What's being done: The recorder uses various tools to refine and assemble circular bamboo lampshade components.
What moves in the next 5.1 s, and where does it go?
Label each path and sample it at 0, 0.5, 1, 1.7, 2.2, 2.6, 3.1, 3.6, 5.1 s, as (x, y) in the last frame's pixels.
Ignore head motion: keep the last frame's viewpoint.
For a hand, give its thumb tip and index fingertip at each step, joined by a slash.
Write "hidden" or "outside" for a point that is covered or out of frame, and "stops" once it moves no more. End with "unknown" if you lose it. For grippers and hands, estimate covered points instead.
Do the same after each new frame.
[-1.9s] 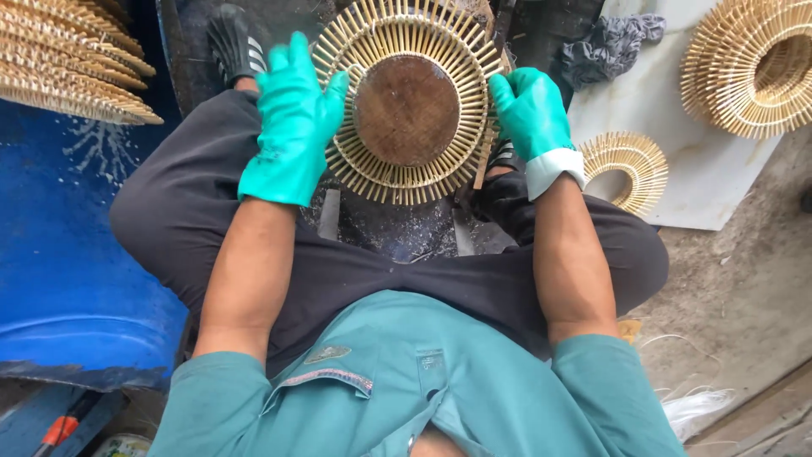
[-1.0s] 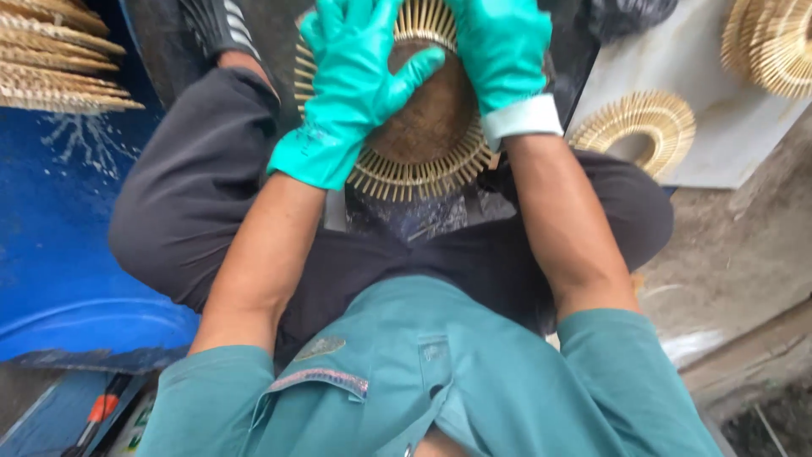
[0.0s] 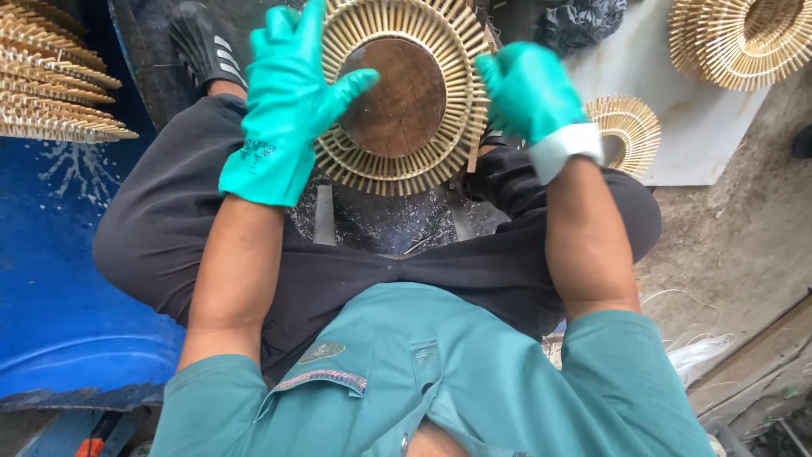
woven bamboo spoked ring: (395, 94) (396, 92) (394, 81) (377, 63) (383, 57) (383, 57) (383, 57) (390, 60) (377, 66)
long dark metal blade tool: hidden hidden hidden (499, 52) (434, 156) (448, 92) (555, 127) (541, 71) (487, 229)
thin bamboo stick: (475, 150) (475, 150) (475, 150) (525, 80) (488, 122) (439, 177) (517, 170) (541, 109) (472, 236)
left hand: (367, 83)/(312, 0) (376, 94)/(317, 1) (351, 80)/(304, 16) (368, 104)/(352, 32) (435, 127)/(445, 70) (438, 101)/(435, 96) (470, 102)/(469, 82) (409, 104)/(398, 10) (409, 91)/(382, 6)
right hand: (478, 58)/(493, 80) (471, 44)/(496, 56) (511, 59)/(532, 70) (497, 87)/(495, 97) (480, 220)/(423, 219) (455, 167)/(452, 149) (517, 124)/(510, 104) (521, 82)/(530, 82) (487, 213)/(481, 177)

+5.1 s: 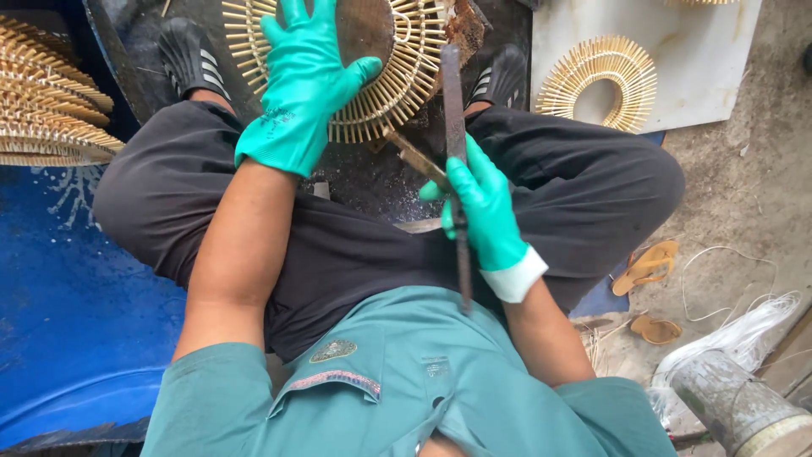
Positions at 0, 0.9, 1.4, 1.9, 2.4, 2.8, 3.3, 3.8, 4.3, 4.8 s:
woven bamboo spoked ring: (335, 38) (346, 39) (358, 36) (352, 40) stops
long dark metal blade tool: (457, 178) (472, 161) (522, 53) (487, 164) (471, 160) (538, 88) (506, 51) (607, 62) (578, 124) (564, 121)
thin bamboo stick: (425, 163) (443, 160) (494, 59) (457, 157) (443, 153) (491, 64) (490, 52) (498, 61) (451, 93) (450, 100)
left hand: (371, 61)/outside (362, 88)/outside (382, 81)/outside (376, 82)/outside (374, 87)/outside (368, 94)/(365, 7) (380, 79)/outside (371, 83)/outside (373, 82)/outside (370, 85)/(359, 2)
right hand: (452, 156)/(446, 129) (461, 145)/(460, 112) (491, 48)/(521, 42) (480, 133)/(474, 117) (459, 148)/(455, 121) (503, 66)/(539, 31) (478, 45)/(508, 34) (542, 46)/(547, 34) (472, 91)/(466, 78) (474, 93)/(467, 84)

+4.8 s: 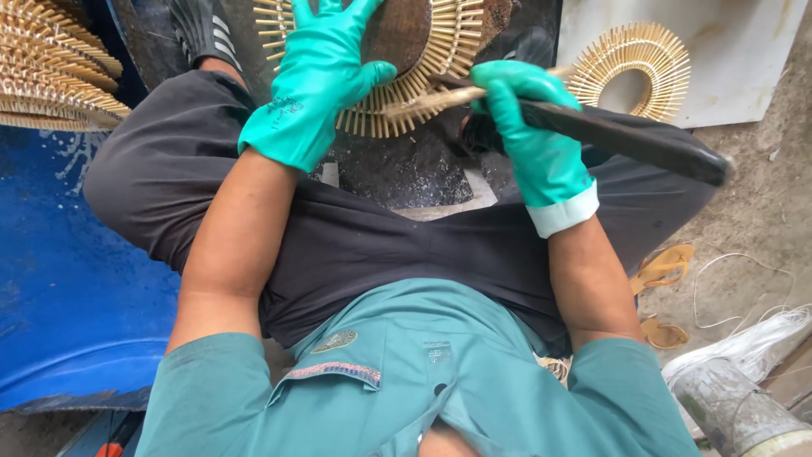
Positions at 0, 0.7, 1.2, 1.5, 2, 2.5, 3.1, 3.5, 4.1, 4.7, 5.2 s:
woven bamboo spoked ring: (369, 28) (367, 25) (361, 29) (364, 31) (360, 29) (359, 33) (355, 32) (360, 33) (363, 34) (358, 36) (350, 32)
long dark metal blade tool: (590, 124) (532, 46) (624, 75) (621, 84) (621, 37) (530, 34) (489, 156) (496, 154) (529, 36) (492, 144) (477, 183)
thin bamboo stick: (469, 94) (493, 47) (470, 57) (469, 70) (480, 41) (495, 46) (462, 160) (466, 175) (503, 31) (461, 157) (453, 184)
left hand: (385, 72)/outside (385, 76)/outside (387, 72)/outside (375, 80)/outside (380, 81)/outside (378, 83)/outside (381, 83)/outside (378, 87)/outside (385, 85)/outside (381, 85)/outside (398, 64)/outside
right hand: (496, 88)/(489, 78) (505, 42)/(521, 49) (505, 48)/(510, 41) (492, 58)/(497, 48) (510, 40)/(518, 34) (494, 36)/(514, 40) (474, 141)/(467, 111) (484, 141)/(486, 105) (500, 25)/outside (478, 130)/(480, 94) (474, 159)/(475, 129)

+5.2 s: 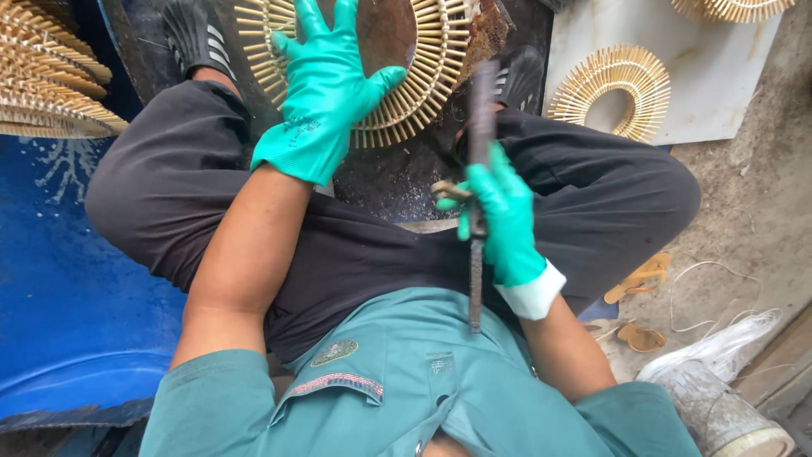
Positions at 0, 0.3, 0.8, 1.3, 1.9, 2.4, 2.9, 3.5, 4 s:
long dark metal blade tool: (478, 190) (448, 215) (473, 204) (473, 176) (476, 168) (549, 58) (528, 126) (472, 187) (565, 63)
thin bamboo stick: (454, 192) (424, 221) (450, 210) (442, 180) (447, 183) (523, 40) (485, 118) (443, 187) (521, 57)
left hand: (399, 71)/outside (400, 72)/outside (397, 73)/outside (394, 95)/outside (389, 95)/outside (397, 83)/outside (392, 80)/outside (389, 79)/outside (396, 82)/outside
right hand: (477, 167)/(476, 138) (441, 188)/(439, 153) (463, 176)/(459, 142) (467, 156)/(471, 121) (470, 149)/(474, 114) (532, 34)/(568, 17) (515, 98)/(538, 54) (469, 168)/(472, 132) (534, 54)/(564, 40)

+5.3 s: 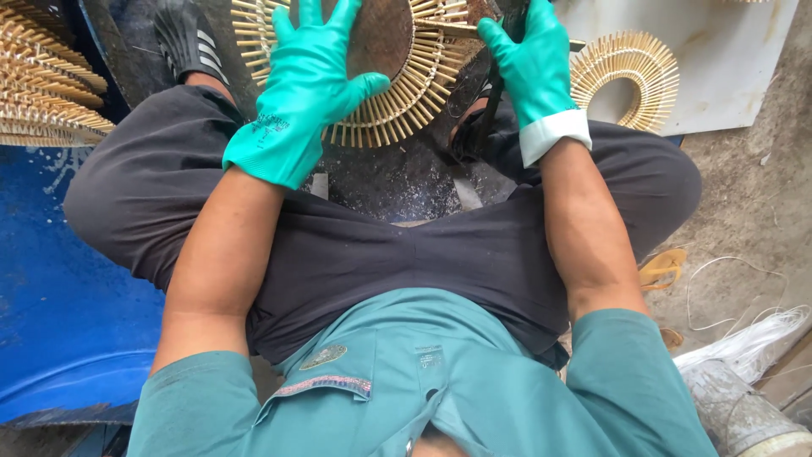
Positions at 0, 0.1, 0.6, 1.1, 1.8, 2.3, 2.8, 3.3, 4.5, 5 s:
woven bamboo spoked ring: (350, 34) (350, 31) (352, 36) (349, 40) (345, 37) (342, 36) (336, 41) (330, 38) (339, 43) (338, 43)
long dark metal blade tool: (505, 57) (509, 56) (508, 54) (515, 53) (509, 53) (498, 52) (469, 183) (449, 191) (501, 70) (499, 66)
thin bamboo stick: (492, 34) (496, 29) (500, 20) (507, 17) (498, 24) (490, 16) (444, 168) (419, 178) (489, 35) (485, 38)
left hand: (379, 81)/outside (376, 85)/outside (379, 83)/outside (363, 96)/outside (359, 93)/outside (368, 89)/outside (372, 78)/outside (370, 76)/outside (359, 90)/outside (360, 88)/outside
right hand: (483, 22)/(508, 1) (488, 23)/(514, 4) (487, 15)/(513, 7) (495, 14)/(513, 16) (484, 22)/(508, 10) (476, 10)/(498, 2) (462, 152)/(470, 110) (446, 163)/(449, 132) (478, 36)/(508, 11) (471, 38)/(499, 15)

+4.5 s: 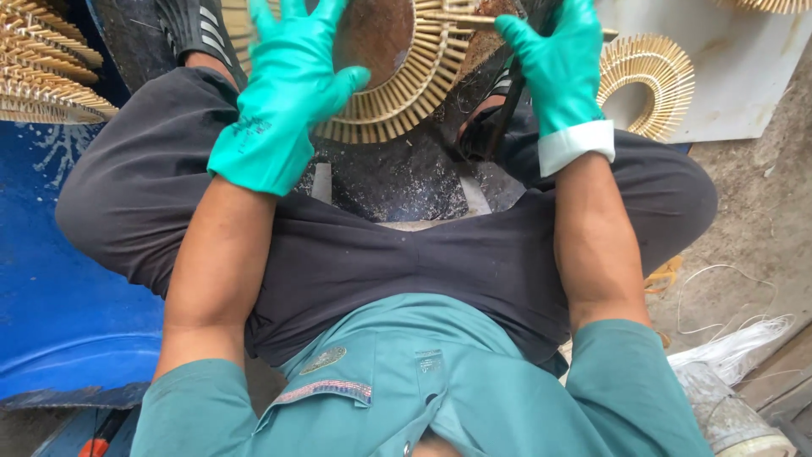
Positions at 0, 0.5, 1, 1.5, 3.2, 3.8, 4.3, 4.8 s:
woven bamboo spoked ring: (349, 27) (348, 27) (354, 16) (355, 19) (371, 30) (366, 32) (359, 19) (347, 23)
long dark metal blade tool: (520, 63) (518, 59) (530, 57) (534, 55) (549, 50) (559, 50) (624, 108) (650, 65)
thin bamboo stick: (510, 24) (505, 28) (516, 10) (521, 19) (541, 11) (552, 3) (485, 74) (529, 15)
left hand: (368, 78)/outside (369, 76)/outside (380, 61)/outside (369, 68)/outside (396, 89)/outside (377, 94)/outside (372, 54)/outside (349, 88)/outside
right hand: (498, 25)/outside (490, 27)/(522, 3) (506, 5)/outside (504, 14)/outside (523, 6)/outside (534, 3)/outside (504, 73)/(521, 51) (563, 17)/(574, 8)

